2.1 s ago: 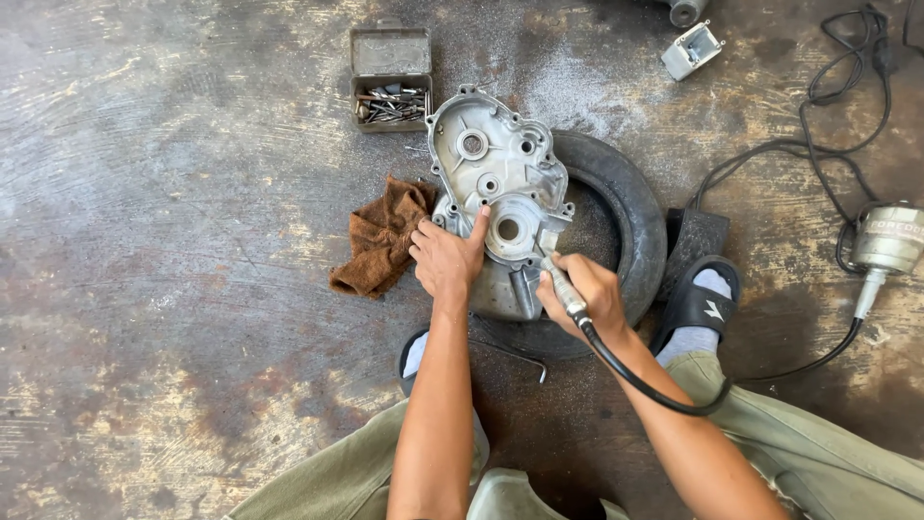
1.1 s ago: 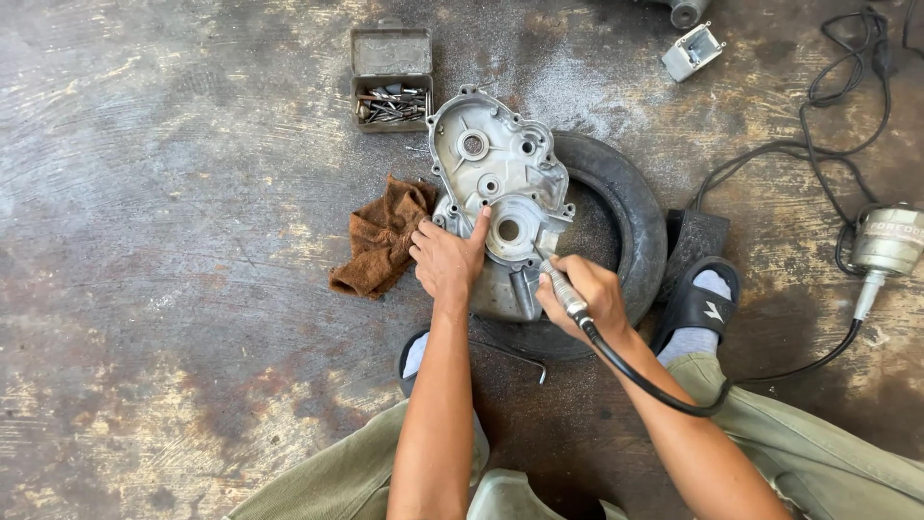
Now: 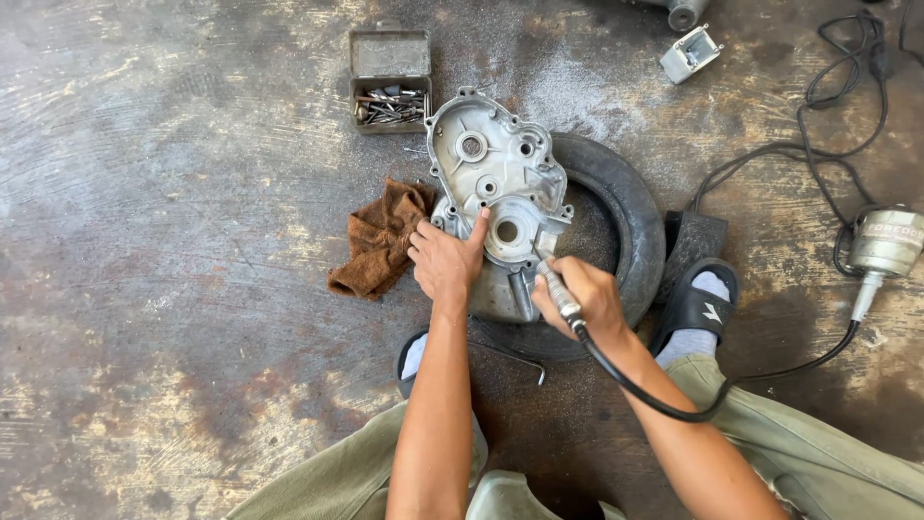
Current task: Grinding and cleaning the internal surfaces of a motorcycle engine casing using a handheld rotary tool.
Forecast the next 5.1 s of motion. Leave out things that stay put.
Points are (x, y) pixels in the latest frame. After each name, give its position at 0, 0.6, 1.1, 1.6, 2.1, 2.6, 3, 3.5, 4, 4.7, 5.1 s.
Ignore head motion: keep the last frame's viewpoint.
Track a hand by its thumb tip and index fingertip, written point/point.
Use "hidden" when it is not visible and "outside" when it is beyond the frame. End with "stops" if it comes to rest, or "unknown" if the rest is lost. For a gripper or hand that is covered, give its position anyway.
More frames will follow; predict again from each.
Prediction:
silver aluminum engine casing: (498, 198) (499, 198) (498, 198) (498, 200) (498, 198) (497, 198) (497, 199) (496, 198) (497, 197) (487, 215) (470, 225)
silver flex-shaft rotary tool handpiece: (559, 293) (566, 283) (566, 280) (570, 281) (565, 291) (567, 292) (578, 278) (576, 279) (581, 276) (638, 266) (613, 272)
left hand: (489, 210)/(430, 227) (488, 211)/(429, 226) (489, 211)/(429, 226) (489, 212)/(430, 226) (490, 212)/(430, 226) (488, 211)/(429, 227) (487, 211)/(428, 225) (487, 209)/(429, 225) (488, 210)/(429, 226) (498, 247)/(435, 267) (486, 256)/(437, 290)
right hand: (539, 281)/(548, 273) (543, 270)/(553, 262) (542, 270)/(554, 262) (548, 269)/(561, 263) (542, 279)/(555, 272) (542, 278)/(552, 272) (551, 266)/(562, 259) (548, 269)/(557, 263) (557, 266)/(561, 262) (620, 251)/(618, 234) (594, 259)/(595, 246)

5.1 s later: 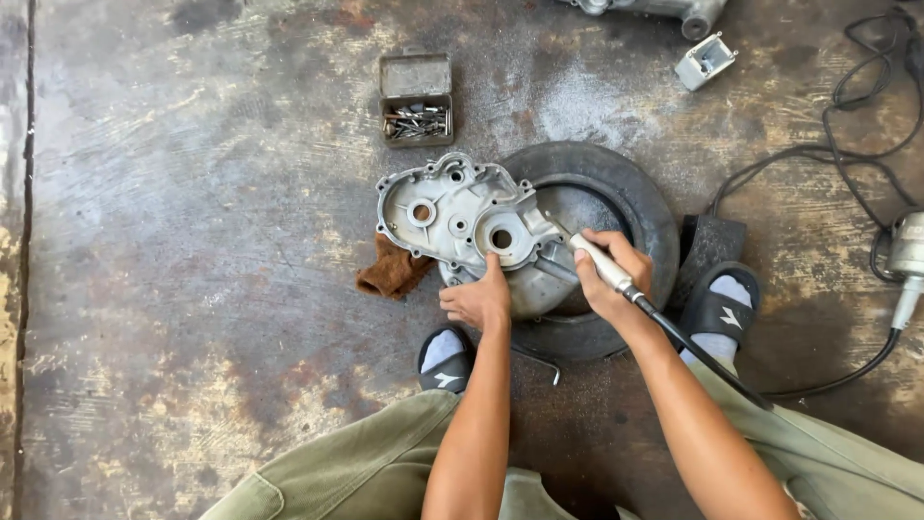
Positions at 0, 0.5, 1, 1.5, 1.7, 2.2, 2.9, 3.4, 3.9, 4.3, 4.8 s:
silver flex-shaft rotary tool handpiece: (602, 263) (596, 269) (578, 280) (562, 284) (560, 283) (556, 279) (561, 270) stops
left hand: (494, 255)/(451, 289) (472, 241)/(434, 273) (476, 237)/(445, 267) stops
right hand: (584, 251)/(585, 239) (576, 257)/(578, 245) (555, 273)/(557, 261) (540, 275)/(545, 263) (538, 275)/(545, 263) (535, 270)/(543, 260) stops

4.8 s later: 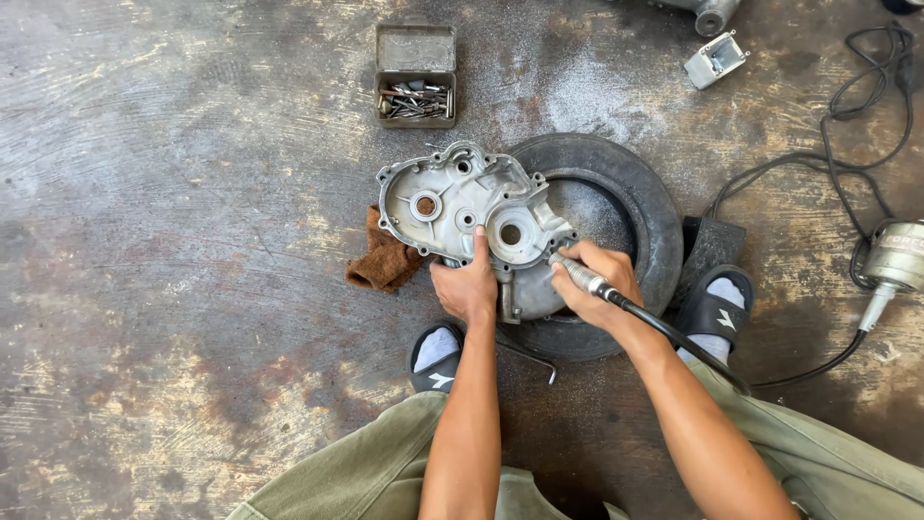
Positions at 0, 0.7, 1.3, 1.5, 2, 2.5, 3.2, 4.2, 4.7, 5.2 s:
silver flex-shaft rotary tool handpiece: (580, 274) (581, 276) (582, 271) (582, 272) (578, 272) (579, 271) (586, 260) (586, 243) (567, 242) (557, 248)
right hand: (557, 267)/(564, 260) (556, 268)/(565, 261) (557, 265)/(565, 258) (556, 265)/(564, 257) (555, 265)/(563, 256) (553, 261)/(562, 252) (560, 249)/(565, 243) (558, 234)/(561, 229) (541, 233)/(545, 228) (531, 238)/(537, 232)

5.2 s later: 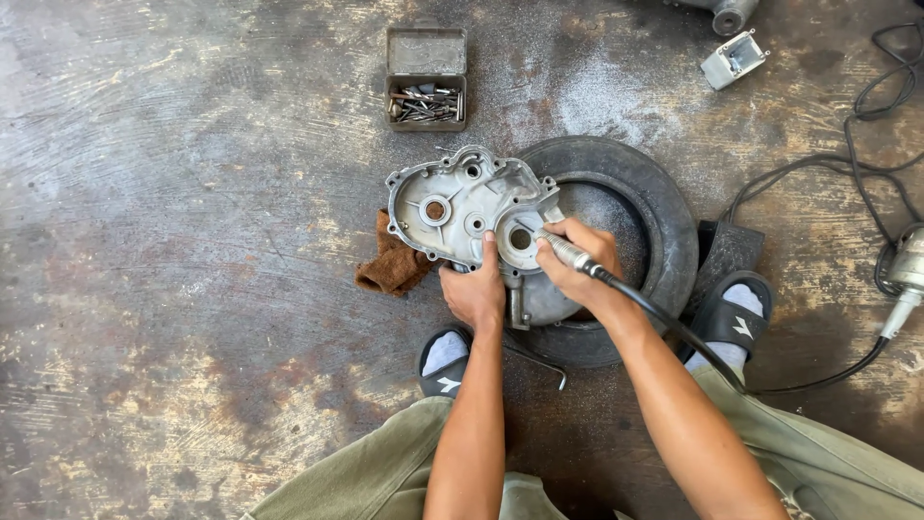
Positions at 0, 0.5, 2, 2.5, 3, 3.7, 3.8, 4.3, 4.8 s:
silver flex-shaft rotary tool handpiece: (566, 251) (563, 254) (556, 254) (547, 254) (544, 259) (546, 254) (545, 251) (552, 254) (569, 263)
right hand: (540, 241)/(546, 235) (538, 245)/(545, 238) (532, 251)/(536, 239) (523, 252)/(531, 241) (518, 259)/(527, 245) (521, 255)/(528, 242) (519, 252)/(529, 240) (525, 257)/(532, 245) (542, 267)/(542, 255)

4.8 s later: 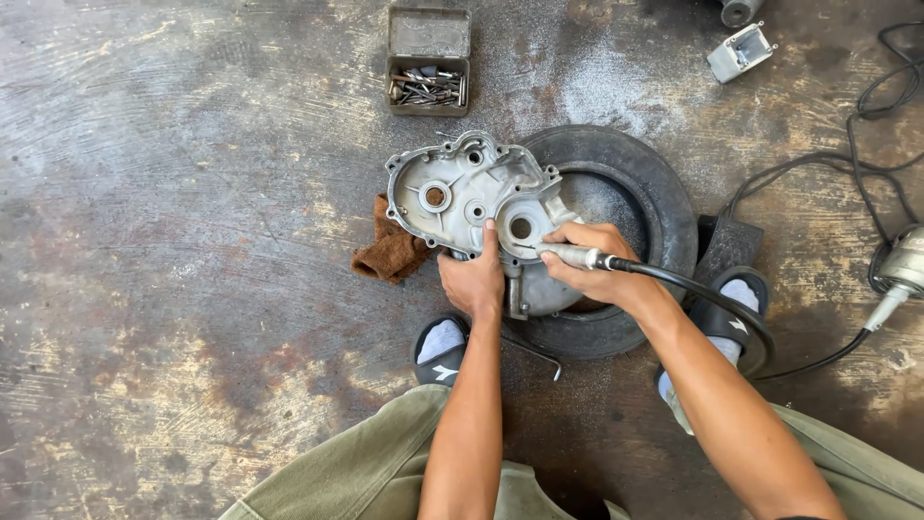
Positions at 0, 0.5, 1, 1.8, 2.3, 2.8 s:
silver flex-shaft rotary tool handpiece: (575, 254) (587, 252) (591, 257) (596, 255) (602, 258) (587, 265)
right hand: (548, 258)/(548, 246) (559, 258)/(558, 248) (564, 261)/(562, 252) (567, 257)/(569, 248) (574, 261)/(573, 250) (560, 266)/(566, 255)

